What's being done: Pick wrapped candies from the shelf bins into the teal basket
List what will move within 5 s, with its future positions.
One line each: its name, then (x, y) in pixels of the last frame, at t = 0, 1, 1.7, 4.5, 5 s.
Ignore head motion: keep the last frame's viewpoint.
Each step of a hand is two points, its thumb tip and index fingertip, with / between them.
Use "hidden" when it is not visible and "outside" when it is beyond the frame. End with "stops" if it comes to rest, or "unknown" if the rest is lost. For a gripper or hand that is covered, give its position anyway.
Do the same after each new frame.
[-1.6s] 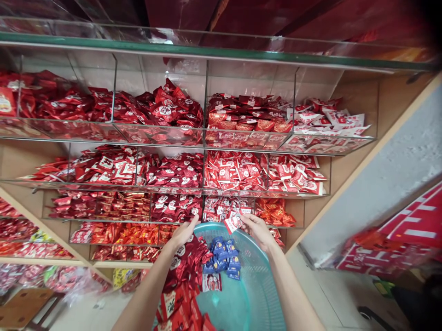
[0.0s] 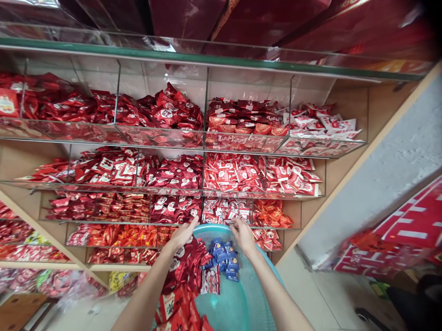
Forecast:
right hand: (232, 226)/(231, 223) (232, 222)/(230, 223) (235, 214)/(233, 216) unknown

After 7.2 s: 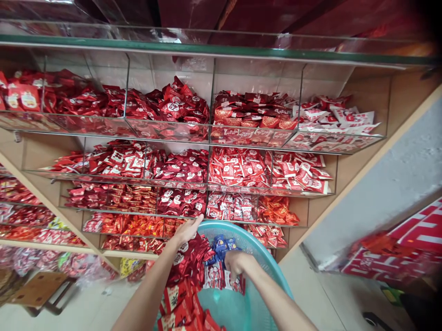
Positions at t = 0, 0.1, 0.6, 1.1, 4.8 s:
right hand: (235, 287)/(233, 277) (237, 286)/(232, 276) (236, 265)/(228, 256) (234, 233)/(235, 237) (222, 209)/(223, 213)

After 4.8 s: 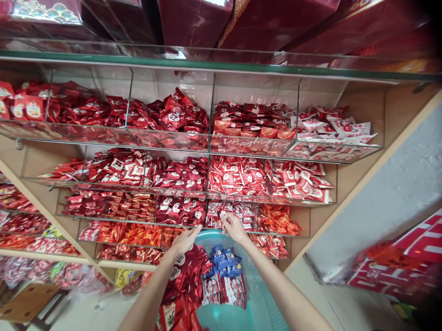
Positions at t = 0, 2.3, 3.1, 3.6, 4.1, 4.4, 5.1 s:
teal plastic basket: (225, 289) hidden (225, 296) (225, 294) (224, 292) (224, 290) (209, 305)
red and white candy packet: (224, 219) (218, 248) (218, 249) (219, 250) (217, 244) (216, 241) (205, 244)
right hand: (222, 218)/(223, 222) (226, 243)/(227, 243) (227, 244)/(229, 245) (228, 243)/(229, 245) (227, 238)/(229, 239) (225, 236)/(227, 238) (212, 239)/(215, 240)

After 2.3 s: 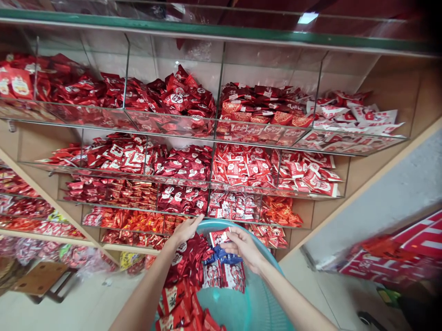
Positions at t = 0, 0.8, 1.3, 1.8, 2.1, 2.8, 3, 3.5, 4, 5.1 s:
teal plastic basket: hidden (226, 281) (225, 279) (225, 278) (225, 276) (210, 289) (207, 291) (191, 272) (159, 257) (112, 246)
red and white candy packet: (220, 237) (220, 239) (221, 239) (220, 234) (218, 230) (207, 233) (204, 235) (186, 236) (136, 221) (31, 192)
right hand: (228, 233)/(229, 233) (230, 234)/(231, 235) (230, 233)/(231, 234) (229, 228)/(231, 229) (228, 226)/(229, 227) (214, 229)/(217, 229) (212, 231)/(215, 231) (193, 231)/(196, 232) (145, 214)/(150, 216) (40, 186)/(52, 186)

